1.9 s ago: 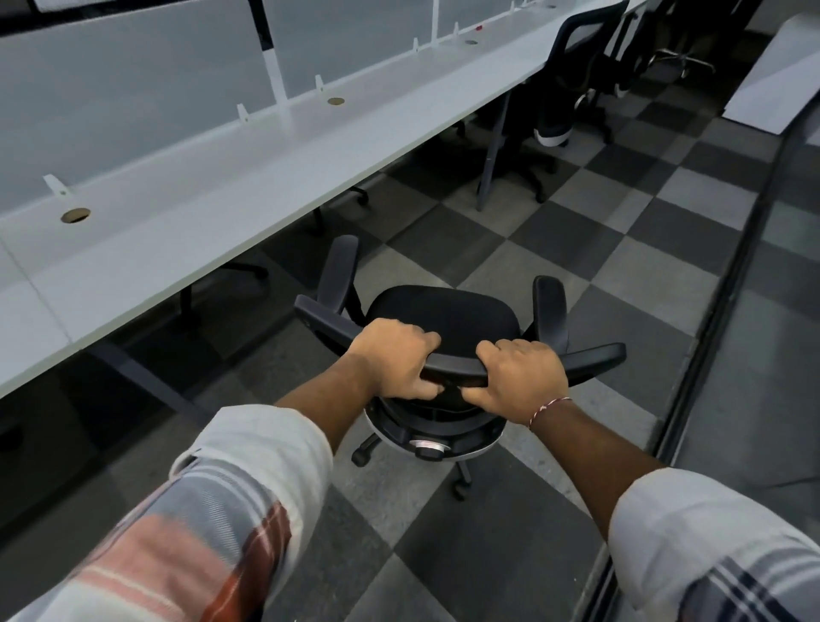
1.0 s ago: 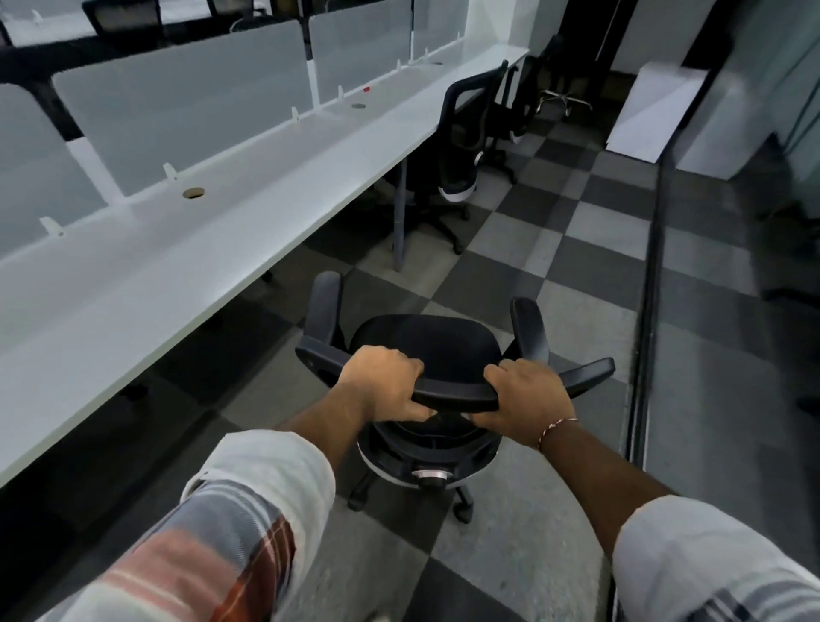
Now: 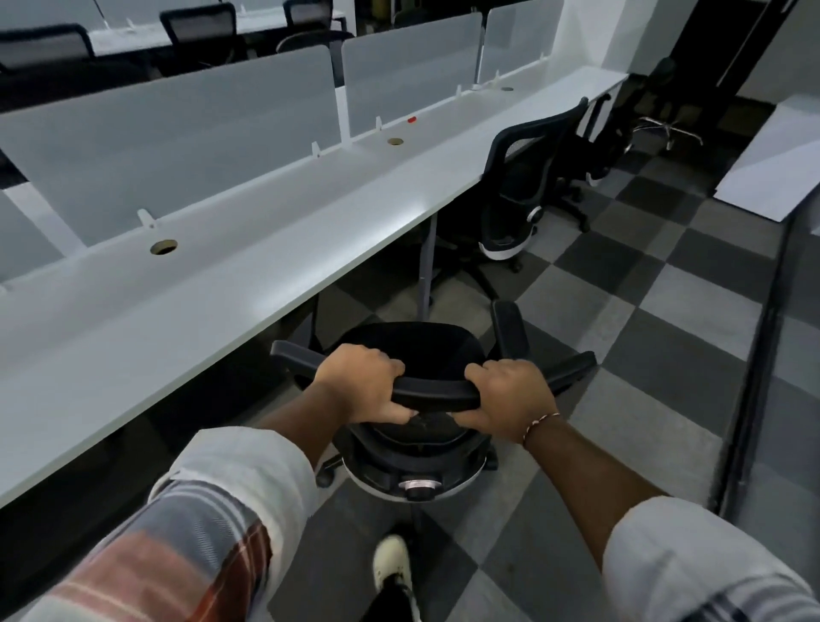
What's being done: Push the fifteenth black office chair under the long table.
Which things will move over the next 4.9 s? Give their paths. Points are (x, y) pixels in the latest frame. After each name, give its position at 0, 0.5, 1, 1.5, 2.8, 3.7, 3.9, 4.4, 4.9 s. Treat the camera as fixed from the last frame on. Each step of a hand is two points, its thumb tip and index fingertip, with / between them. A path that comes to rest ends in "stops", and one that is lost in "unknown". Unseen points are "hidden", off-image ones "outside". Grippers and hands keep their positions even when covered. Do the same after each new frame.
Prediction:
black mesh office chair: (419, 408) (410, 298) (435, 297) (497, 346) (635, 418) (515, 281) (478, 252) (449, 212) (458, 204)
left hand: (417, 407)/(386, 383) (410, 309)/(388, 298) (424, 312)/(404, 305) (464, 369)/(436, 367) (613, 422)/(580, 425) (503, 295)/(479, 296) (475, 265)/(456, 265) (440, 226)/(421, 224) (436, 222)/(420, 217)
right hand: (457, 408)/(482, 393) (442, 318)/(459, 294) (458, 317)/(474, 296) (501, 367)/(514, 343) (625, 411)/(636, 382) (516, 284)/(520, 267) (490, 259)/(493, 242) (452, 215)/(453, 203) (451, 216)/(449, 197)

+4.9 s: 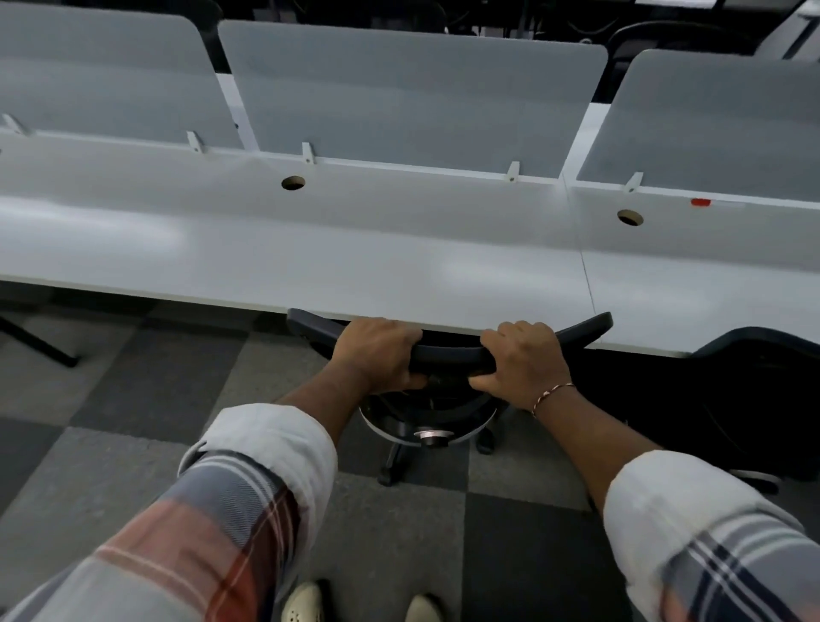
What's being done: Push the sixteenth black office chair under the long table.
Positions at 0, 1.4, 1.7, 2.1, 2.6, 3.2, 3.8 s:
black mesh office chair: (438, 385) (314, 452) (314, 452) hidden hidden hidden hidden
left hand: (425, 372)/(406, 349) (22, 545)/outside outside outside outside outside outside
right hand: (476, 380)/(499, 356) (82, 522)/(58, 457) outside outside outside outside outside

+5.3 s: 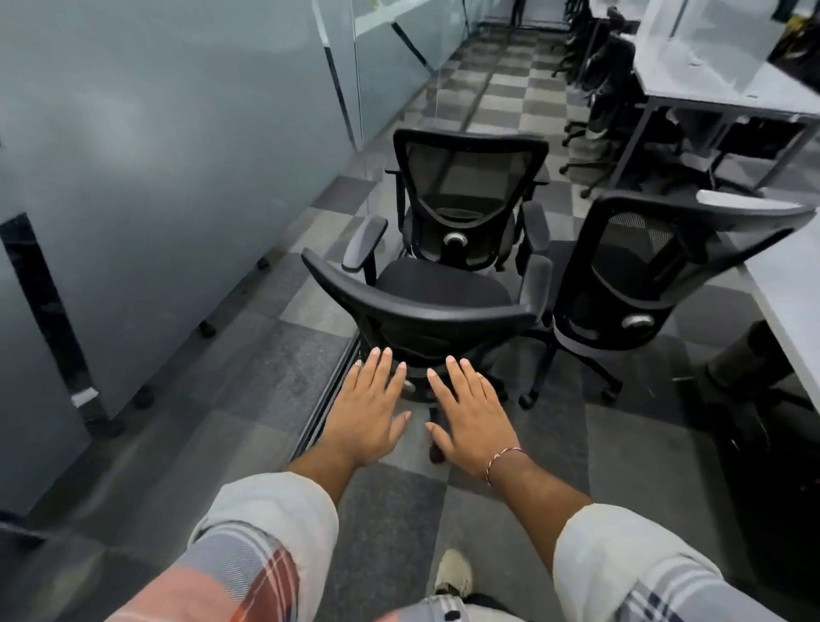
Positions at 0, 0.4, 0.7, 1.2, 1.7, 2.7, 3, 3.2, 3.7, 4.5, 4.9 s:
black mesh office chair: (429, 321) (432, 335) (429, 343) (426, 351) (444, 380) (477, 497) (486, 554) (497, 606) outside outside outside
left hand: (406, 415)/(396, 369) (409, 336)/(403, 290) (398, 329)/(396, 309) (396, 338)/(396, 317) (394, 386)/(394, 364) (395, 595)/(407, 558) outside outside outside unknown
right hand: (429, 424)/(433, 371) (446, 340)/(441, 307) (437, 334)/(446, 310) (442, 345)/(449, 327) (445, 408)/(455, 387) outside outside outside outside unknown

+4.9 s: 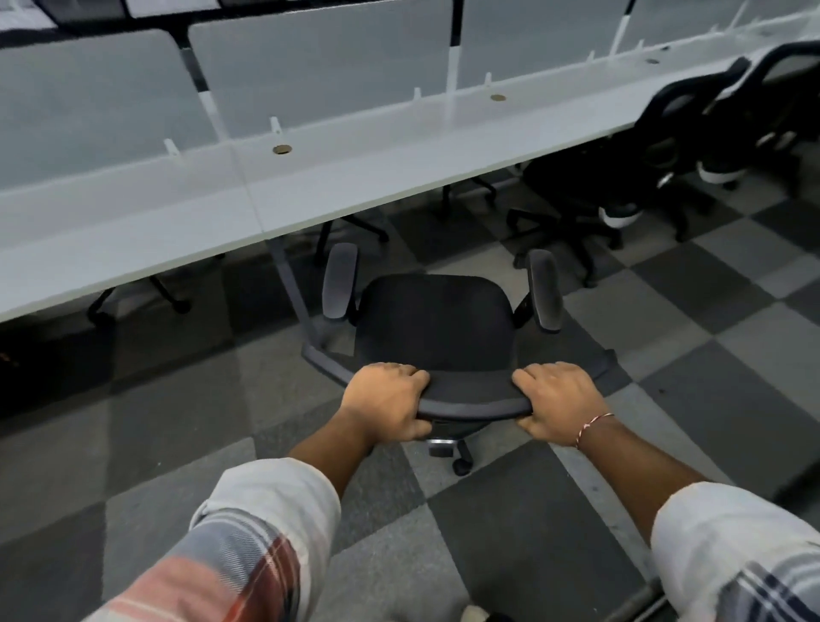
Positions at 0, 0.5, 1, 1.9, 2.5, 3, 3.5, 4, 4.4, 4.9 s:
black mesh office chair: (442, 378) (488, 341) (518, 299) (532, 253) (520, 265) (529, 288) (545, 338) (543, 341) (533, 316) (489, 277)
left hand: (429, 422)/(417, 392) (491, 345)/(476, 320) (539, 274)/(520, 257) (561, 212)/(544, 200) (573, 233)/(550, 223) (621, 267)/(591, 261) (682, 337)/(631, 329) (677, 346)/(633, 333) (662, 295)/(616, 292) (578, 235)/(544, 231)
right hand: (531, 430)/(534, 399) (557, 356)/(573, 338) (585, 286)/(585, 265) (596, 218)/(595, 202) (612, 232)/(608, 218) (650, 263)/(635, 242) (703, 327)/(679, 299) (711, 336)/(682, 305) (685, 297)/(661, 271) (605, 233)/(586, 220)

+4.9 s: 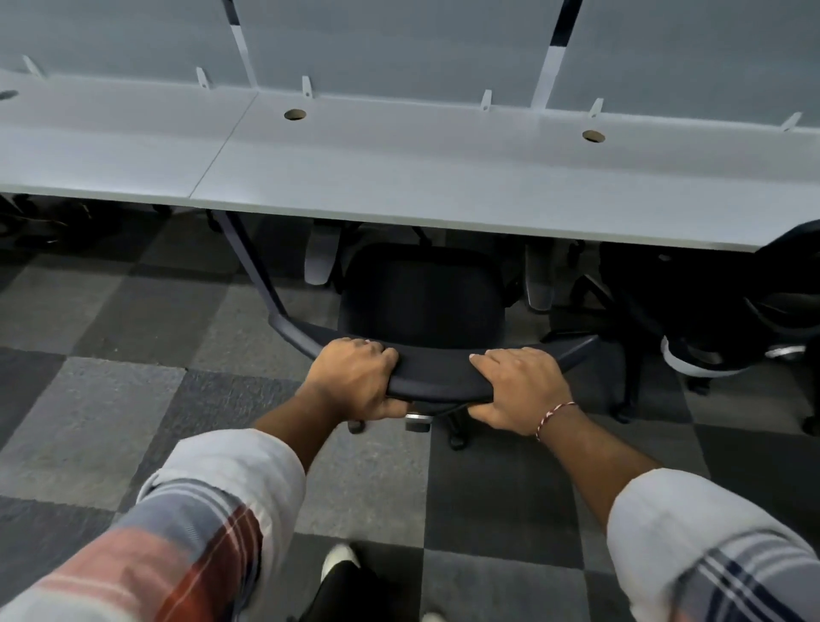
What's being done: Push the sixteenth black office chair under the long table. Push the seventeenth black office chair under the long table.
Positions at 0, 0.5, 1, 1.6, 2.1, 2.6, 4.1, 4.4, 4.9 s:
black mesh office chair: (429, 357) (407, 272) (407, 281) (426, 284) stops
left hand: (411, 401)/(387, 364) (391, 299)/(367, 280) (389, 303)/(373, 265) (364, 436)/(347, 387) (252, 518)/(225, 463) outside outside outside outside
right hand: (478, 416)/(488, 377) (445, 306)/(455, 284) (441, 316)/(459, 268) (399, 427)/(402, 364) (285, 507)/(269, 442) (14, 591)/outside outside outside outside

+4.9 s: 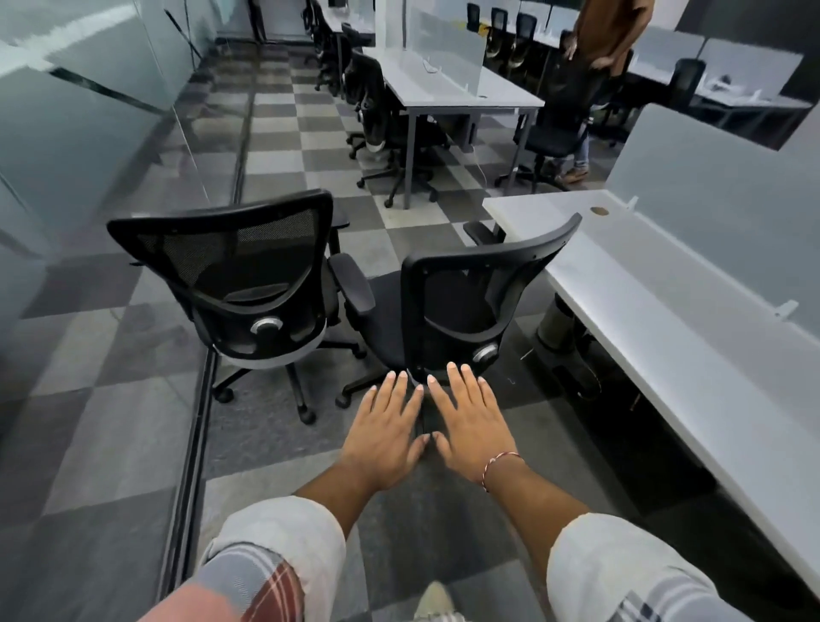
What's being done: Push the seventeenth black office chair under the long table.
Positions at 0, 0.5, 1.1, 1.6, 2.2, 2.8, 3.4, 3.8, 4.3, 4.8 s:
black mesh office chair: (448, 314) (448, 314) (452, 314) (445, 337) (442, 370) (457, 427) (487, 541) outside outside outside
left hand: (427, 437)/(413, 392) (457, 306)/(459, 259) (477, 270)/(461, 263) (459, 299)/(443, 287) (437, 341)/(422, 331) (413, 414)/(400, 394) (423, 577)/(409, 533) outside outside outside
right hand: (436, 437)/(434, 378) (479, 302)/(479, 257) (493, 275)/(505, 262) (461, 300)/(478, 286) (446, 344)/(467, 329) (421, 422)/(449, 414) (436, 582)/(470, 603) outside outside outside

